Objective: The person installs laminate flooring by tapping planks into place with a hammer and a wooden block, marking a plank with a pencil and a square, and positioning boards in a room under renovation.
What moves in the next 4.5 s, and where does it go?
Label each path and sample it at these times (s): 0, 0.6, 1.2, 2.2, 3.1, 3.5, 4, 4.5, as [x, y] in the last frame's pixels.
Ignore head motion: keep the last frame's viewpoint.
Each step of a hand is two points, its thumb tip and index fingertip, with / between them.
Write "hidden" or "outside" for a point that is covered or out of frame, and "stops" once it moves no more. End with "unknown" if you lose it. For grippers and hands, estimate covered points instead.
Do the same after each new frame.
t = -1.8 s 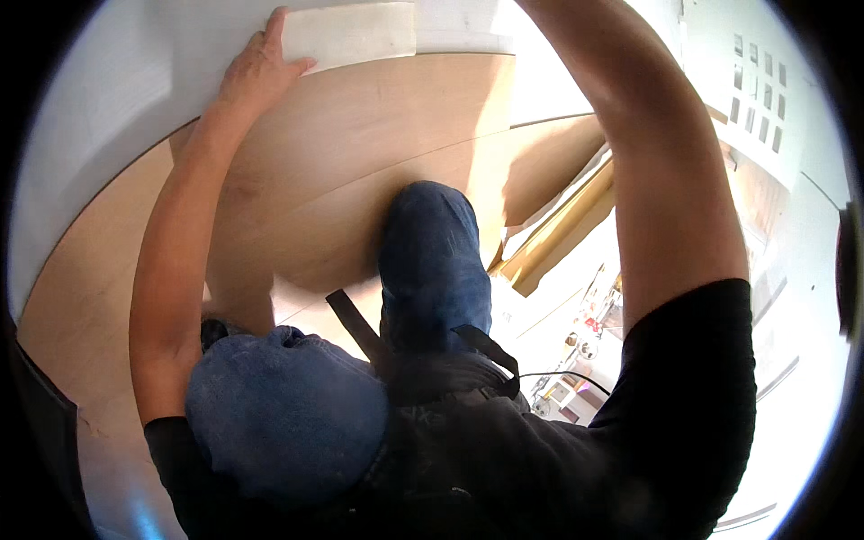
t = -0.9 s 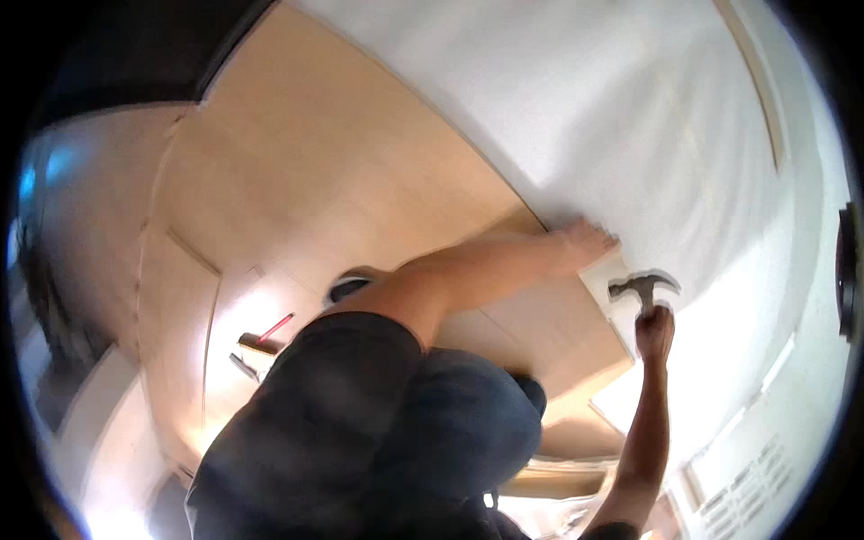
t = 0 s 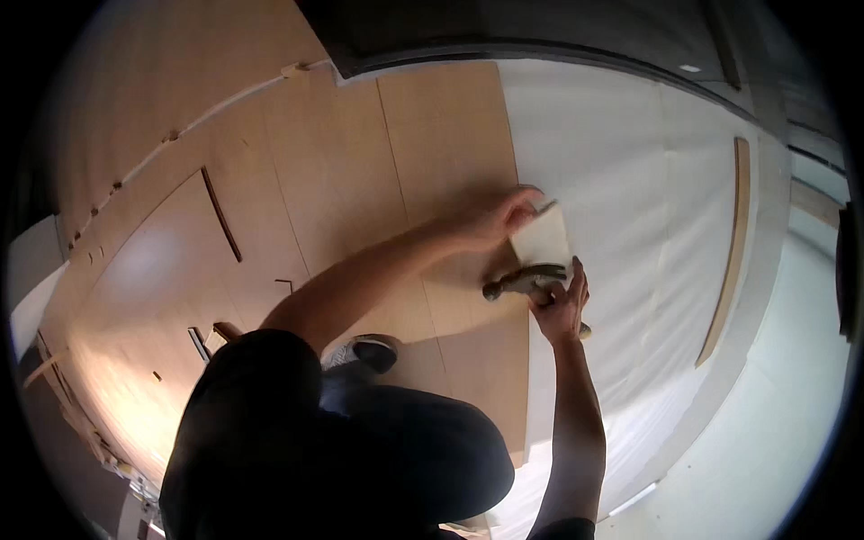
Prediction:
white rectangular tapping block: [543, 243] [533, 112] [527, 113] [523, 129] [523, 129] [523, 129] [511, 124] [515, 123]
claw hammer: [537, 288] [527, 150] [531, 157] [574, 160] [502, 383] [522, 414] [518, 361] [611, 178]
left hand: [528, 216]/[537, 197] [406, 140]/[410, 109] [398, 143]/[407, 115] [387, 143]/[396, 115] [345, 148]/[356, 125] [413, 174]/[429, 162] [535, 190]/[535, 177] [543, 191]/[542, 177]
right hand: [536, 294]/[550, 283] [517, 172]/[538, 169] [520, 179]/[539, 180] [558, 164]/[564, 169] [487, 383]/[488, 387] [510, 410]/[509, 415] [504, 362]/[506, 370] [601, 183]/[609, 186]

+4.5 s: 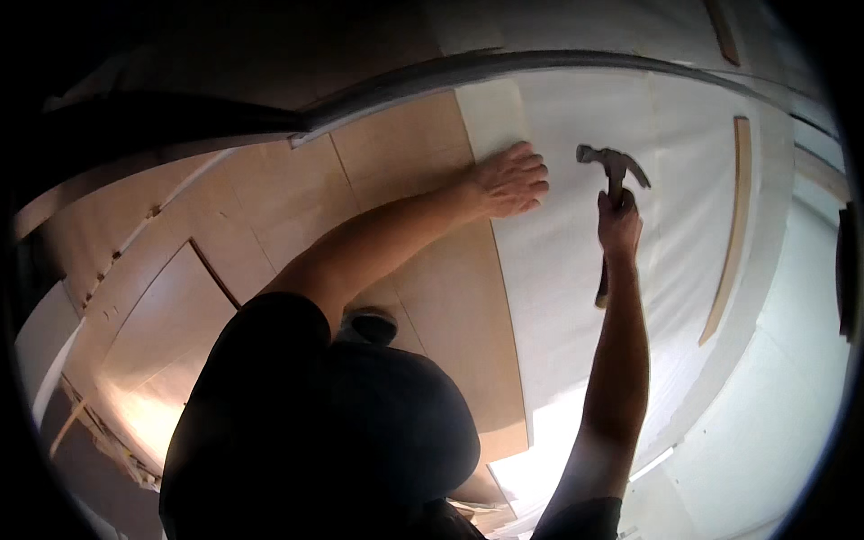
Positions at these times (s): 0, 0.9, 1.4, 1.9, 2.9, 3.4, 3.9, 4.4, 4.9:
white rectangular tapping block: [495, 132] [496, 132] [495, 135] [496, 162] [527, 272] [526, 291] stops
claw hammer: [616, 185] [596, 135] [574, 137] [592, 291] [563, 279] [551, 275] [553, 305] [503, 440] hidden
left hand: [534, 205]/[533, 189] [536, 204]/[530, 188] [533, 201]/[529, 187] [501, 138]/[512, 118] [501, 254]/[532, 240] [504, 243]/[529, 234] [281, 261]/[289, 252] [253, 302]/[257, 282] [254, 259]/[253, 245]
right hand: [603, 193]/[613, 193] [580, 144]/[590, 141] [566, 150]/[576, 144] [576, 295]/[581, 301] [582, 293]/[586, 289] [535, 282]/[541, 281] [537, 311]/[544, 312] [489, 431]/[500, 428] [366, 434]/[370, 433]

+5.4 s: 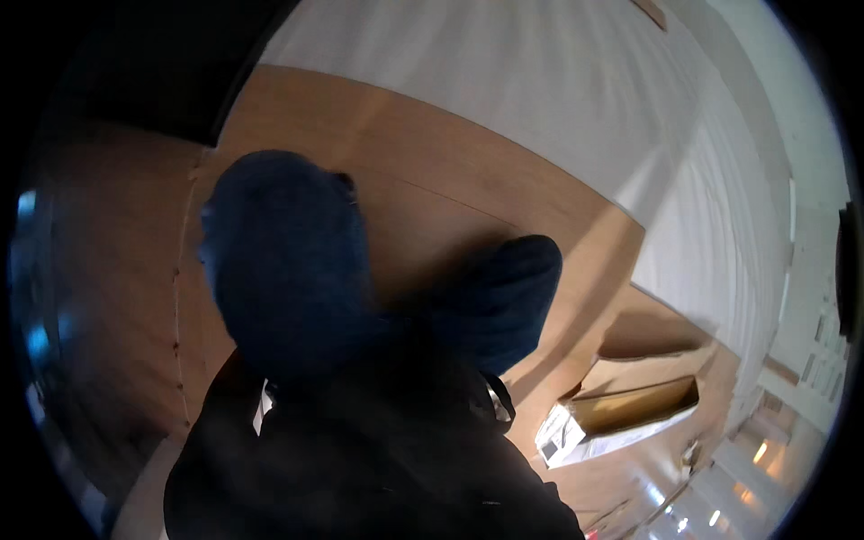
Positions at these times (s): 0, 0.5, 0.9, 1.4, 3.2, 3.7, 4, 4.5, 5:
red pencil: [292, 238] [309, 181] hidden hidden [467, 378] [452, 415] [453, 371] [458, 368] [451, 393]
light oak laminate plank: [230, 379] [230, 379] [230, 379] [230, 379] [205, 40] [379, 151] [524, 272] [630, 380] [550, 387]
left hand: [287, 314]/[286, 309] [304, 198]/[307, 193] [278, 204]/[260, 188] [271, 294]/[226, 270] [134, 213]/[117, 200] unknown
right hand: [481, 415]/[482, 415] [562, 238]/[566, 218] [464, 237]/[463, 217] [482, 253]/[483, 246] [481, 378]/[491, 376] [455, 417]/[463, 422] [462, 380]/[466, 388] [462, 380]/[464, 384] [447, 406]/[446, 410]

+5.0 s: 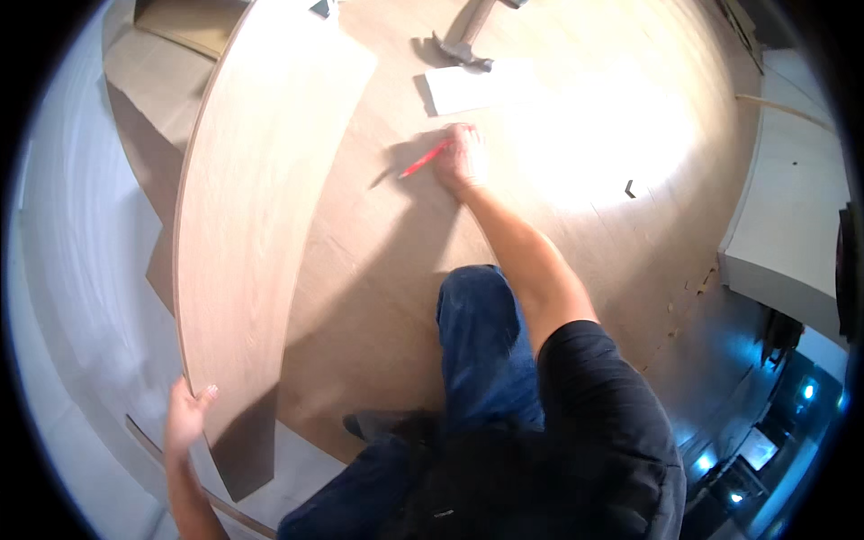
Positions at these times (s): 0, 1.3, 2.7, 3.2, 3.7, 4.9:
red pencil: [425, 159] [529, 183] [568, 186] [572, 188] [567, 195] [552, 200]
light oak laminate plank: [250, 202] [407, 257] [402, 277] [376, 286] [403, 259] [417, 252]
left hand: [214, 390]/[209, 371] [270, 371]/[257, 367] unknown
right hand: [442, 144]/[447, 136] [541, 168]/[551, 161] [566, 171]/[572, 158] [569, 173]/[578, 155] [566, 178]/[572, 163] [558, 181]/[564, 168]

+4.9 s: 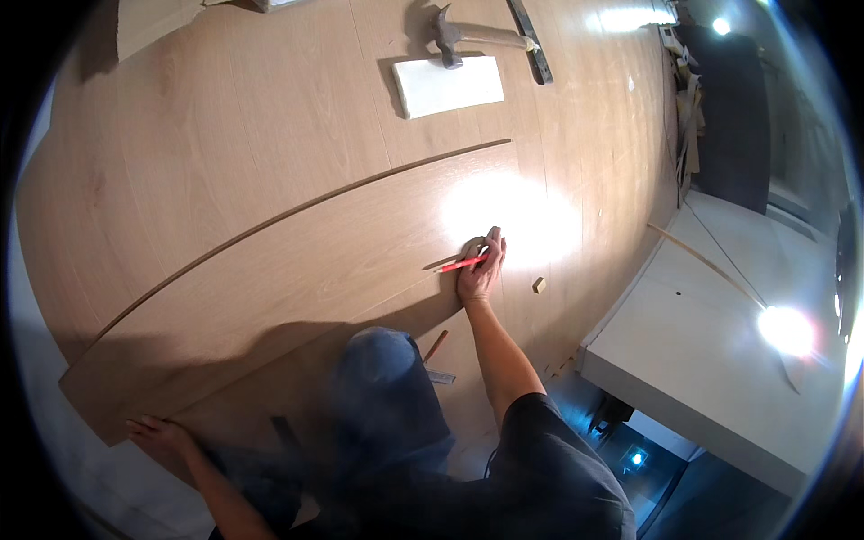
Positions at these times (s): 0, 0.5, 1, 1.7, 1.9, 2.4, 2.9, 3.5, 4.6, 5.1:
red pencil: [462, 263] [463, 265] [466, 266] [468, 265] [451, 262] [451, 249] [67, 337] [58, 387] [62, 377] [228, 237]
light oak laminate plank: [311, 277] [308, 272] [299, 278] [287, 285] [292, 272] [256, 287] [166, 351] [152, 359] [159, 352] [184, 324]
left hand: [144, 417]/[129, 423] [144, 417]/[130, 423] [144, 410]/[131, 414] [141, 415]/[125, 420] [135, 418]/[120, 425] [141, 410]/[124, 417] [162, 397]/[138, 405] [167, 393]/[139, 401] [165, 395]/[138, 404] [136, 408]/[124, 418]
right hand: [476, 247]/[487, 237] [476, 250]/[486, 240] [482, 253]/[497, 244] [477, 247]/[488, 237] [461, 245]/[474, 235] [464, 233]/[477, 222] [121, 310]/[102, 283] [63, 358]/[66, 349] [67, 354]/[70, 347] [297, 243]/[291, 209]

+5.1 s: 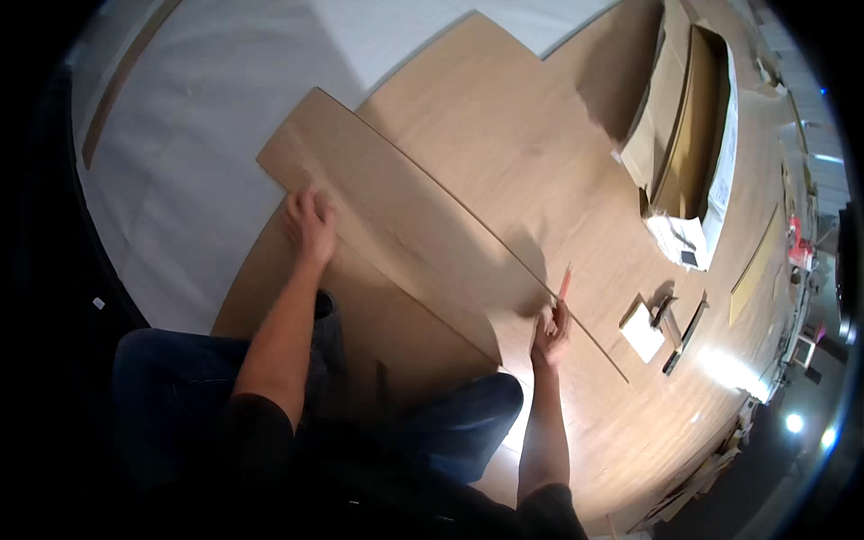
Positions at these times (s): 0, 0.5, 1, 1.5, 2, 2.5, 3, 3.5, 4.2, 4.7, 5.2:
red pencil: [563, 288] [558, 414] [549, 403] [549, 403] hidden hidden hidden hidden hidden hidden hidden
light oak laminate plank: [439, 250] [451, 257] [517, 166] [572, 85] outside [165, 228] [216, 261] [222, 265] [220, 260] [213, 268] [216, 266]
left hand: [322, 204]/[298, 186] [271, 122]/[271, 131] [171, 14]/[182, 23] [297, 223]/[307, 234] [144, 218]/[166, 200] [146, 299]/[151, 299] [202, 340]/[219, 340] [210, 345]/[225, 348] [227, 334]/[212, 344] stops
right hand: [541, 316]/[557, 302] [557, 399]/[547, 399] [641, 419]/[641, 396] unknown

